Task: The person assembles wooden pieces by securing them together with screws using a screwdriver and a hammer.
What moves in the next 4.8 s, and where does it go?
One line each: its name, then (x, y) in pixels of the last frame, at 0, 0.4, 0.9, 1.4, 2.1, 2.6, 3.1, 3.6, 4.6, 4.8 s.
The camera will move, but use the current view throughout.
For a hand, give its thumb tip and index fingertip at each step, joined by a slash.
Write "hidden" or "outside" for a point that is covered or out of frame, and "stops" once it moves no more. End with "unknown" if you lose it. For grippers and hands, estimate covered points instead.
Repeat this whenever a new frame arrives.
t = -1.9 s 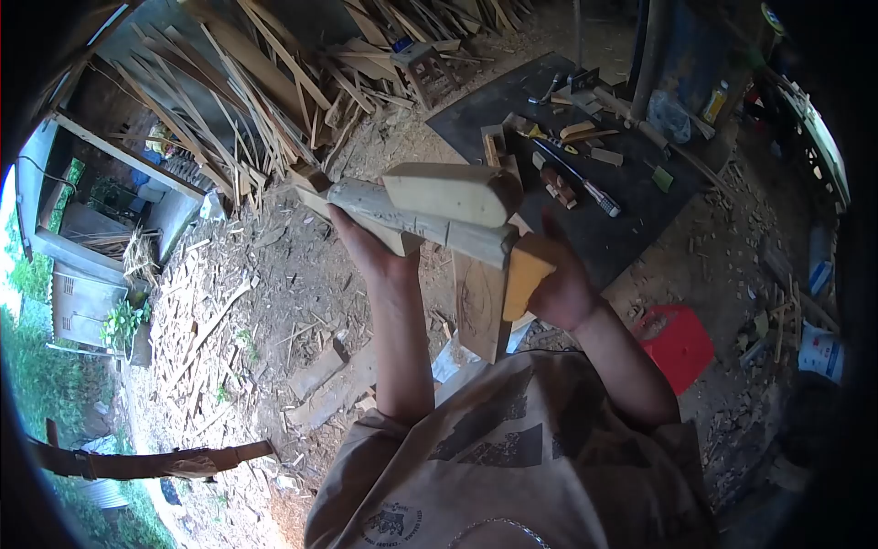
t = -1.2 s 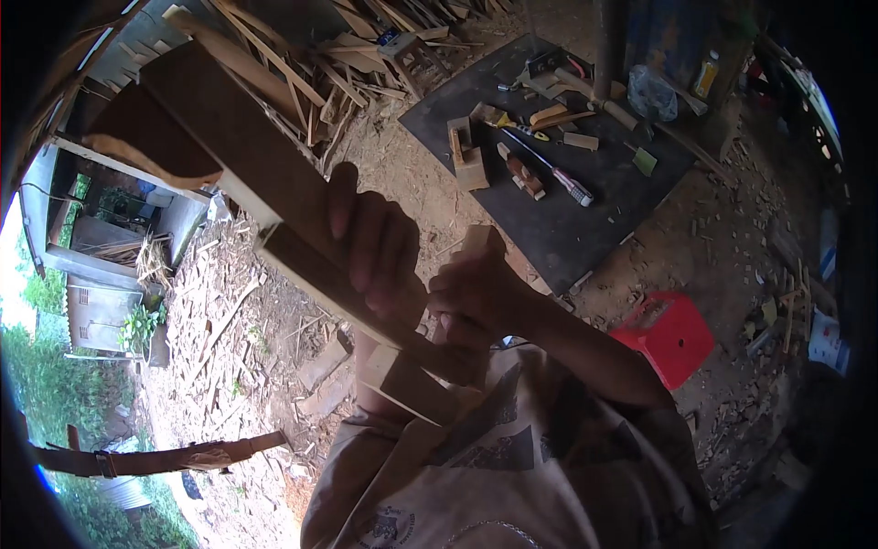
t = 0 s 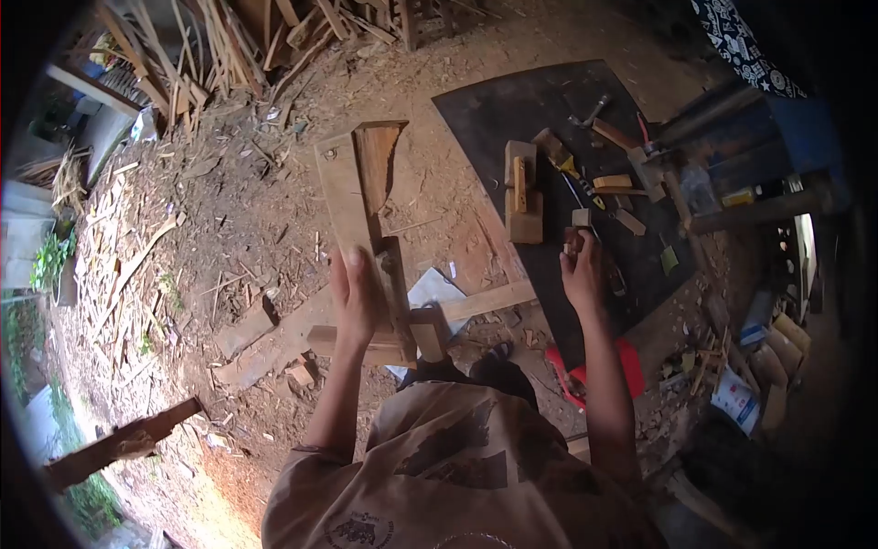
wooden block assembly: (373, 261) (411, 241) (448, 233) (496, 241) (592, 291) (543, 305) (553, 311) (543, 322) (556, 312) (551, 311)
small reddish-brown wooden block tool: (575, 236) (593, 270) (615, 261) (628, 302) (624, 344) (627, 281) stops
left hand: (349, 253)/(365, 242) (392, 228)/(405, 222) (432, 225)/(446, 215) (486, 235)/(497, 221) (626, 290)/(611, 289) (575, 307)/(559, 309) (596, 326)/(572, 303) (591, 362)/(602, 336) (535, 282)/(502, 250) (529, 285)/(503, 265)
right hand: (562, 255)/(580, 232) (617, 268)/(587, 255) (640, 277)/(610, 256) (602, 325)/(616, 294) (612, 359)/(618, 345) (621, 290)/(635, 281) (655, 334)/(674, 314) (598, 365)/(614, 343) (608, 352)/(624, 333) (608, 354)/(624, 335)

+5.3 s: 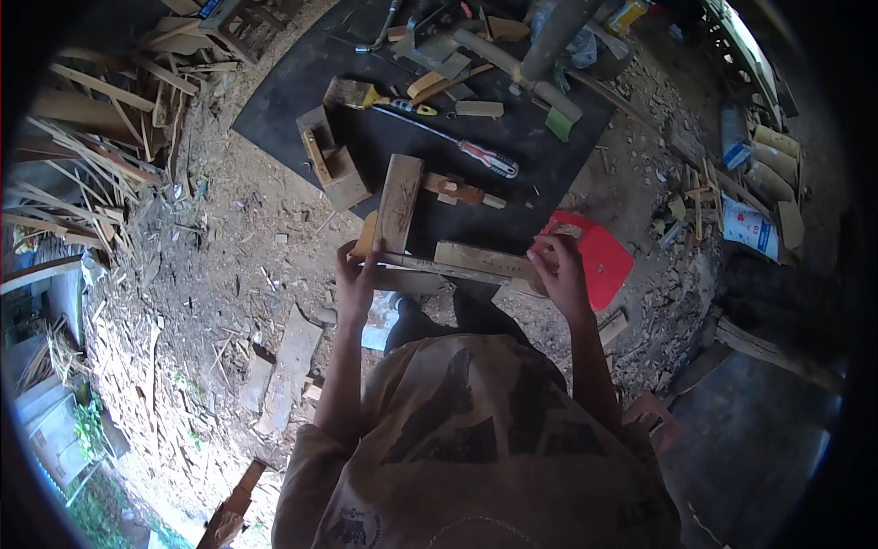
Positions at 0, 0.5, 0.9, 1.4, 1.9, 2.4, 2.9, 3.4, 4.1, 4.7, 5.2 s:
claw hammer with wooden handle: (610, 99) (610, 99) (610, 99) (610, 99) (610, 99) (610, 99) (610, 99) (610, 99) (591, 90) (664, 232) (552, 312)
left hand: (375, 244)/(361, 240) (345, 241)/(347, 239) (346, 265)/(349, 260) (427, 275)/(426, 260) (465, 298)/(466, 272) (472, 296)/(476, 270) (469, 281)/(468, 269) (470, 269)/(469, 257) (489, 265)/(486, 251) (467, 264)/(458, 242) (465, 260)/(461, 245)
right hand: (531, 255)/(540, 239) (533, 192)/(544, 183) (526, 191)/(532, 189) (501, 260)/(497, 250) (478, 287)/(479, 242) (485, 292)/(481, 239) (525, 254)/(526, 226) (495, 218)/(487, 194) (606, 112)/(610, 91) (647, 235)/(644, 233) (538, 327)/(543, 326)

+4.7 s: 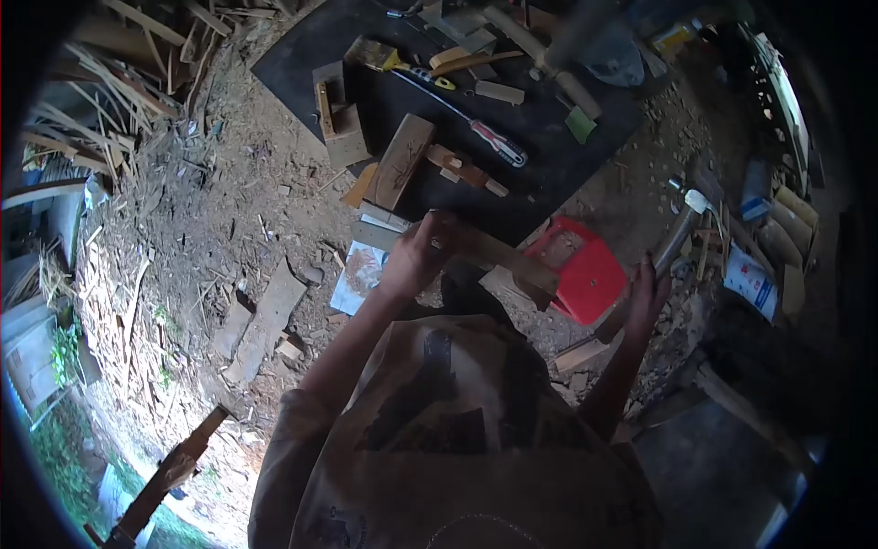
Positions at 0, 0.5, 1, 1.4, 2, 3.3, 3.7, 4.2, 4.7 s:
claw hammer with wooden handle: (665, 255) (525, 312) (463, 305) (465, 302) (463, 299) (472, 304) (454, 299) (506, 344) (511, 385)
left hand: (453, 244)/(448, 219) (451, 239)/(450, 222) (450, 239)/(436, 223) (451, 239)/(435, 222) (451, 239)/(435, 222) (429, 214)/(390, 152) (431, 215)/(392, 151) unknown
right hand: (647, 255)/(644, 254) (513, 325)/(520, 326) (461, 322)/(477, 321) (462, 321)/(480, 316) (465, 319)/(483, 314) (470, 324)/(487, 318) (460, 320)/(480, 311) (484, 337)/(498, 325) (496, 370)/(514, 349)

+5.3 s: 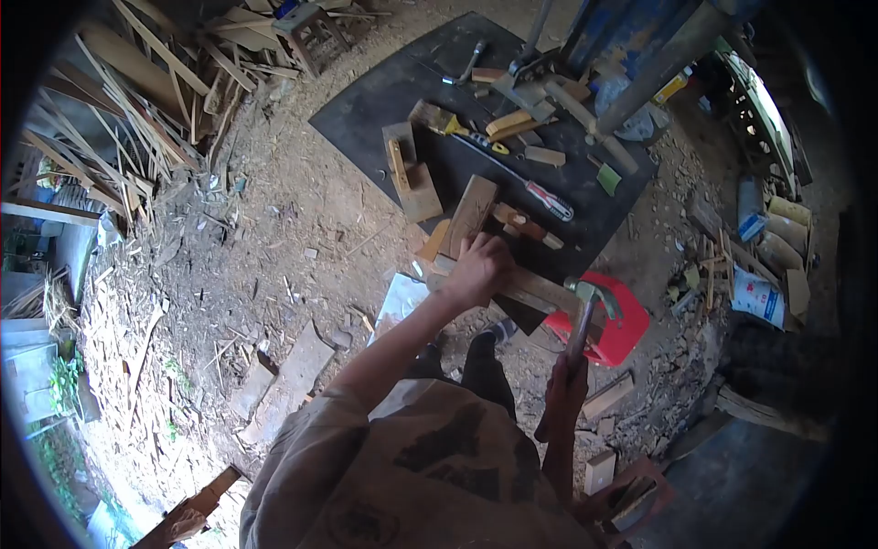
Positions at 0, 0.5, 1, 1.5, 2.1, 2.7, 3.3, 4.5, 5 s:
claw hammer with wooden handle: (576, 340) (562, 329) (561, 325) (560, 328) (560, 328) (567, 325) (564, 318) (555, 325) (577, 325)
left hand: (508, 277)/(511, 268) (516, 279)/(517, 266) (515, 278)/(517, 264) (521, 276)/(521, 258) (528, 278)/(536, 258) (525, 287)/(528, 267) (526, 283)/(523, 260) (525, 284)/(522, 262) (518, 288)/(530, 258)

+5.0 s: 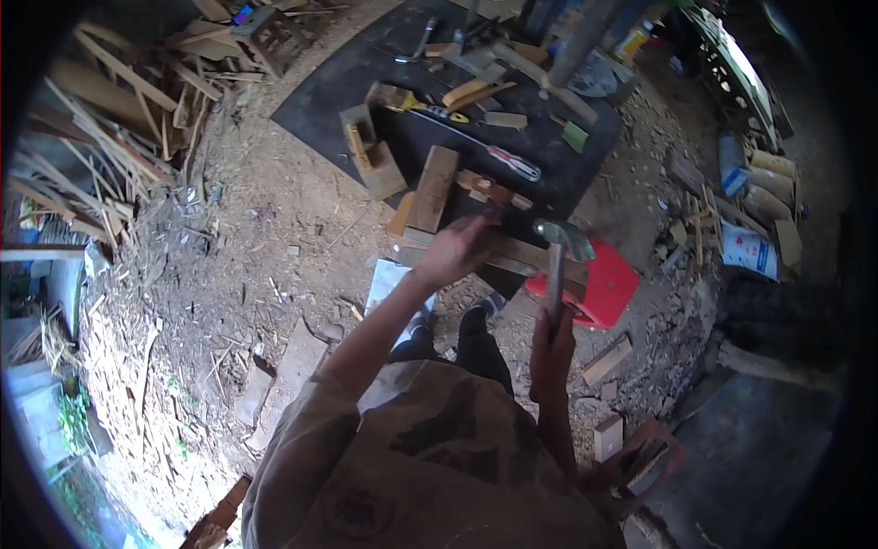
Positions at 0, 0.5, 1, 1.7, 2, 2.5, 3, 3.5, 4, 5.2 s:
claw hammer with wooden handle: (554, 281) (531, 285) (523, 284) (555, 290) (572, 297) (591, 289) (586, 285) (568, 287) (551, 287) (548, 292)
left hand: (488, 250)/(496, 218) (472, 229)/(474, 210) (471, 227)/(471, 213) (475, 236)/(479, 219) (548, 210)/(548, 200) (562, 187)/(563, 181) (573, 194)/(570, 190) (517, 227)/(518, 213) (499, 242)/(497, 231) (494, 245)/(498, 235)
right hand: (542, 313)/(550, 307) (522, 318)/(530, 312) (516, 315)/(528, 304) (541, 317)/(540, 320) (562, 319)/(557, 323) (586, 303)/(581, 308) (581, 302)/(576, 306) (560, 306)/(555, 310) (542, 313)/(539, 316) (538, 322)/(537, 325)

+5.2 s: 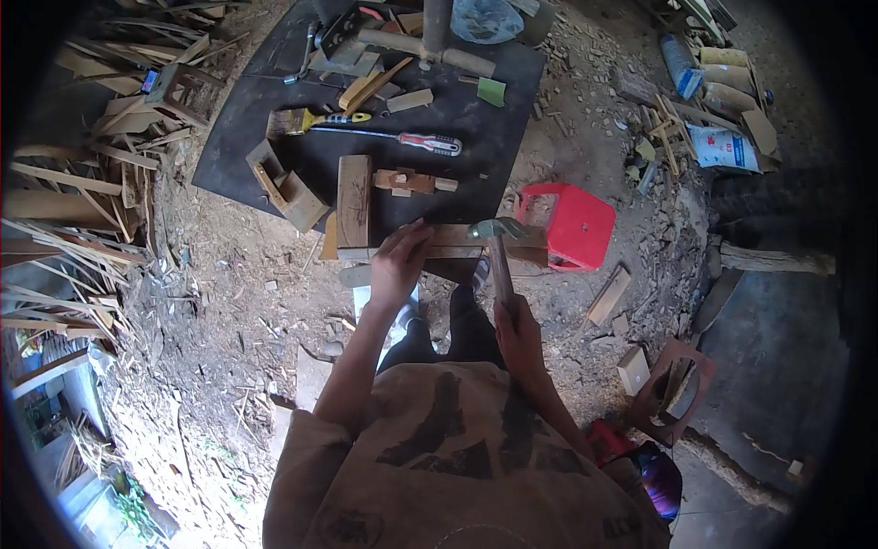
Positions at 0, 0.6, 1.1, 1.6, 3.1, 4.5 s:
claw hammer with wooden handle: (501, 270) (500, 271) (472, 270) (479, 270) (471, 281) (466, 281)
left hand: (426, 241)/(426, 229) (433, 243)/(431, 232) (433, 243)/(422, 231) (431, 244)/(419, 231) (434, 244)/(423, 234) (401, 238)/(356, 200)
right hand: (497, 306)/(499, 307) (497, 307)/(501, 309) (478, 307)/(487, 296) (478, 307)/(490, 291) (474, 318)/(486, 309) (468, 312)/(478, 297)

